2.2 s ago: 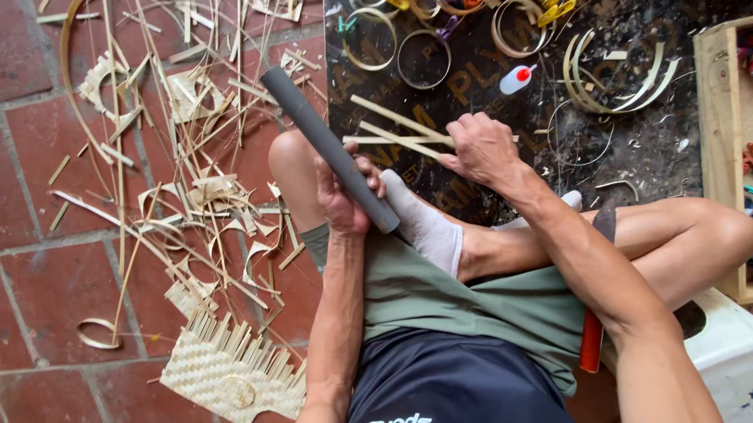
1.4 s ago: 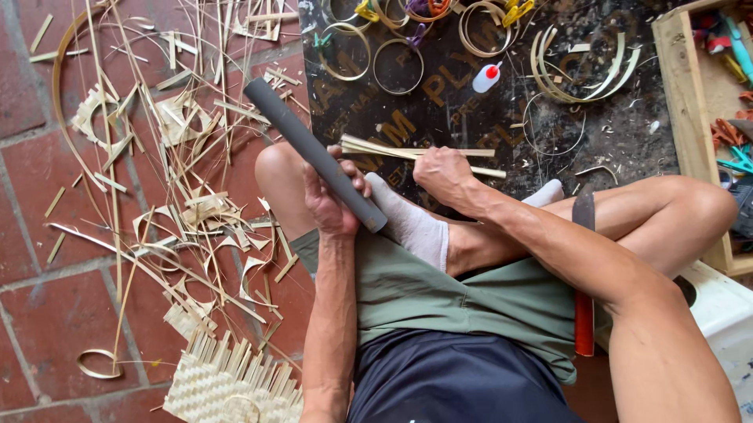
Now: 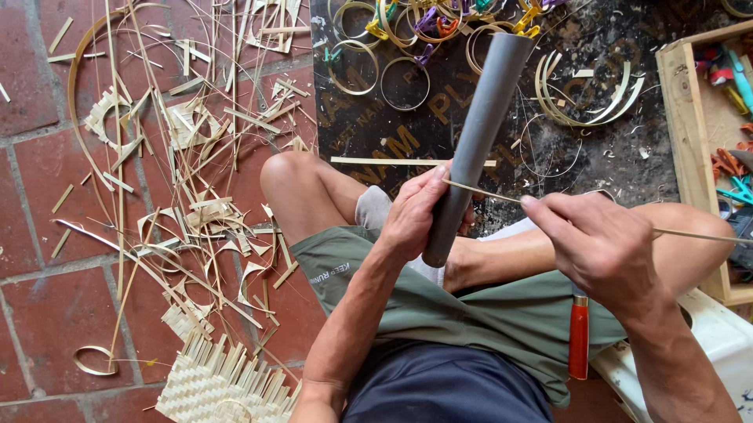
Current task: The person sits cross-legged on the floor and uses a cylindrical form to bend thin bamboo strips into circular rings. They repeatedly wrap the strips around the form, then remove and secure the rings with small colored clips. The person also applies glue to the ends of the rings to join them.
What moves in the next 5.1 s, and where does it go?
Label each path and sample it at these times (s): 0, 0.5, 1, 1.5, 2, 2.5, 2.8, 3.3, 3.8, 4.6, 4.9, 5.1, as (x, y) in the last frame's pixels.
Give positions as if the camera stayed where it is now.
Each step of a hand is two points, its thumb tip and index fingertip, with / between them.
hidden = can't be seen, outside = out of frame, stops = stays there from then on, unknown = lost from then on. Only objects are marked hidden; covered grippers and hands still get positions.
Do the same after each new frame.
gray plastic pipe: (473, 149) (484, 154) (477, 165) (491, 165) (489, 170) (506, 186) (539, 247) (554, 196) (515, 163) (591, 267) (468, 161) (450, 160)
thin pale bamboo strips: (600, 217) (599, 215) (619, 236) (646, 246) (642, 272) (651, 307) (572, 278) (421, 186) (576, 248) (537, 242) (473, 176) (470, 169)
left hand: (439, 169)/(468, 171) (445, 170)/(469, 157) (458, 176)/(469, 192) (473, 183)/(486, 191) (466, 185)/(489, 204) (479, 197)/(503, 218) (511, 255)/(548, 295) (495, 219)/(510, 204) (487, 186)/(485, 153) (521, 268)/(551, 289) (460, 183)/(467, 142) (448, 176)/(459, 137)
right hand: (555, 218)/(528, 196) (565, 215)/(554, 193) (563, 239)/(553, 228) (622, 240)/(608, 229) (609, 250)/(606, 247) (640, 296)/(627, 288) (634, 240)/(609, 240) (526, 198)/(519, 180) (576, 251)/(573, 231) (556, 217)/(482, 213) (553, 220)/(526, 220) (501, 198)/(496, 206)

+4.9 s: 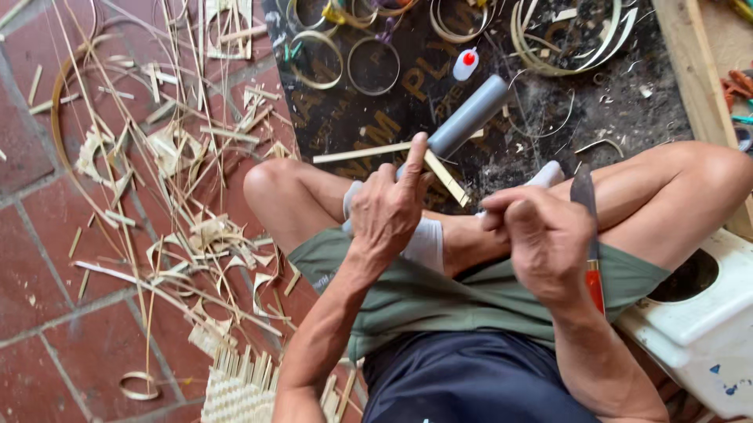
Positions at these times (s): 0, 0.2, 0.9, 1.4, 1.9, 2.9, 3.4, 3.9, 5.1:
gray plastic pipe: (429, 153) (411, 155) (469, 229) (408, 356) (445, 248) (323, 139) (248, 124) (234, 82) (204, 106)
thin pale bamboo strips: (438, 168) (431, 162) (460, 248) (450, 261) (440, 273) outside hidden hidden hidden
left hand: (427, 176)/(421, 134) (415, 170)/(414, 130) (455, 241)/(491, 274) (462, 293)/(479, 350) (425, 245)/(464, 280) (306, 142)/(353, 146) (232, 136)/(272, 118) (215, 90)/(250, 71) (188, 121)/(223, 97)
right hand: (518, 208)/(496, 209) (463, 191)/(464, 197) (486, 240)/(483, 201) (381, 387)/(378, 338) (434, 249)/(413, 178) (541, 40)/(549, 50) (435, 66)/(440, 70) outside outside

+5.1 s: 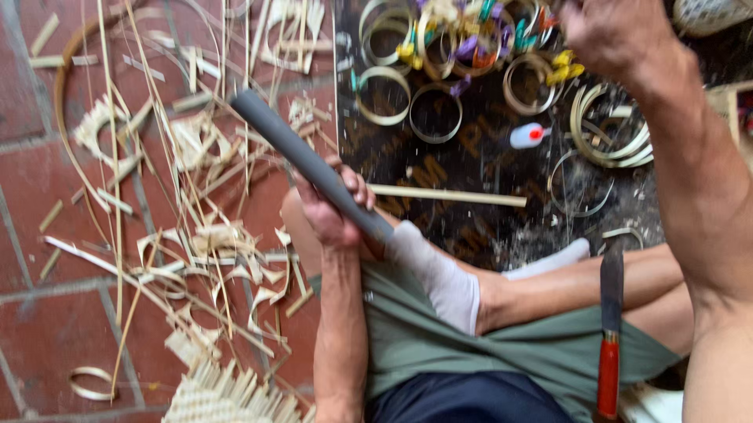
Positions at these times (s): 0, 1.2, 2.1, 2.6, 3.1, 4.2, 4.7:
gray plastic pipe: (314, 168) (361, 245) (354, 236) (357, 237) (422, 244) (546, 270) (601, 385)
tan bamboo strip: hidden hidden hidden (641, 260) (684, 262) (714, 368) outside
left hand: (292, 179)/(337, 165) (342, 254)/(388, 245) (335, 244)/(380, 235) (339, 244)/(381, 238) (408, 255)/(442, 247) (529, 306)/(537, 300) (567, 410)/outside
right hand: (546, 62)/(540, 53) (505, 236)/(510, 233) (504, 232)/(501, 232) (622, 261)/(628, 261) (577, 243)/(578, 245) (659, 399)/(664, 357) (706, 405)/(666, 381)

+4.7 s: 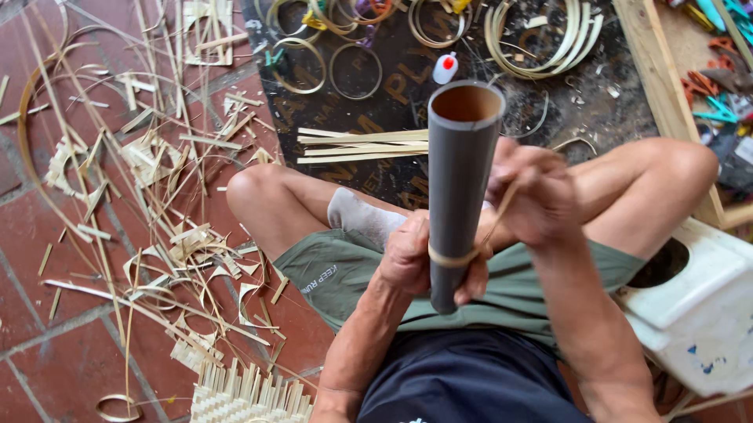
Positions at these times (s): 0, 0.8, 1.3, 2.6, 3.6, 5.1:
gray plastic pipe: (456, 200) (428, 125) (476, 201) (420, 172) (371, 379) (357, 102)
tan bamboo strip: (489, 233) (488, 195) (463, 242) (417, 181) hidden (595, 61)
left hand: (426, 229)/(479, 251) (420, 156)/(401, 117) (431, 219)/(479, 248) (401, 186)/(417, 169) (437, 261)/(475, 295) (339, 109)/(380, 99)
right hand: (532, 173)/(500, 168) (457, 186)/(463, 161) (541, 205)/(505, 188) (463, 184)/(464, 195) (440, 406)/(393, 379) (550, 61)/(558, 61)

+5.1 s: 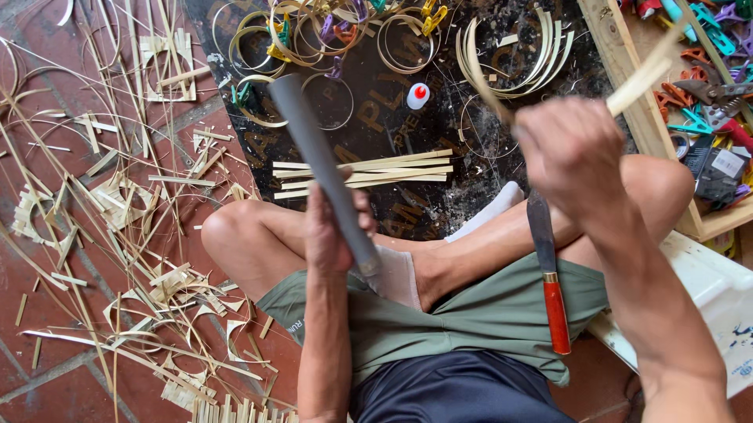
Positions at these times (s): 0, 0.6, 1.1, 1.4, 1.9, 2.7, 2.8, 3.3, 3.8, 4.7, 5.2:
gray plastic pipe: (326, 176) (251, 188) (244, 207) (247, 217) (244, 242) (253, 236) (252, 238) (242, 248) (255, 246) (297, 223) (353, 222)
tan bamboo strip: (565, 127) (524, 100) stops
thin pale bamboo strips: hidden hidden hidden (335, 178) (360, 262) (371, 259) (370, 259) (359, 255) (405, 250) (574, 143) (605, 155)
left hand: (307, 187)/(350, 170) (238, 203)/(270, 176) (232, 222)/(262, 195) (244, 225)/(263, 199) (287, 251)/(273, 227) (298, 241)/(278, 226) (297, 244)/(278, 227) (295, 251)/(274, 230) (300, 249)/(282, 229) (313, 243)/(327, 220) (336, 237)/(371, 219)
right hand: (519, 135)/(527, 136) (393, 162)/(399, 161) (370, 169)/(375, 168) (382, 196)/(377, 189) (386, 272)/(382, 261) (395, 269)/(375, 256) (393, 269)/(376, 256) (388, 269)/(371, 250) (432, 255)/(405, 244) (506, 130)/(497, 126) (539, 157)/(513, 140)

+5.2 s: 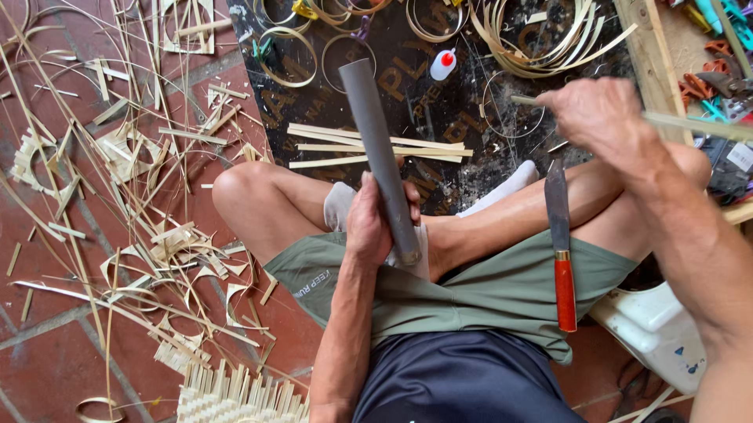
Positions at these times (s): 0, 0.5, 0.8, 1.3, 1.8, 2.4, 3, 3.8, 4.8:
gray plastic pipe: (381, 162) (402, 159) (449, 153) (447, 169) (461, 166) (432, 166) (428, 177) (442, 161) (460, 230)
thin pale bamboo strips: (635, 116) (610, 99) (584, 187) (581, 218) (582, 225) (594, 220) (645, 196) (579, 211) (494, 241)
left hand: (363, 176)/(398, 162) (391, 175)/(412, 163) (432, 184)/(437, 152) (434, 205)/(432, 161) (443, 205)/(446, 185) (417, 186)/(436, 200) (416, 200)/(437, 208) (410, 187)/(455, 199) (438, 255)/(487, 288)
right hand: (568, 118)/(542, 101) (528, 111)/(514, 100) (513, 179)/(500, 157) (509, 211)/(488, 197) (501, 217)/(483, 201) (478, 231)/(484, 197) (488, 209)/(486, 198) (524, 208)/(512, 193) (514, 181)/(494, 188)

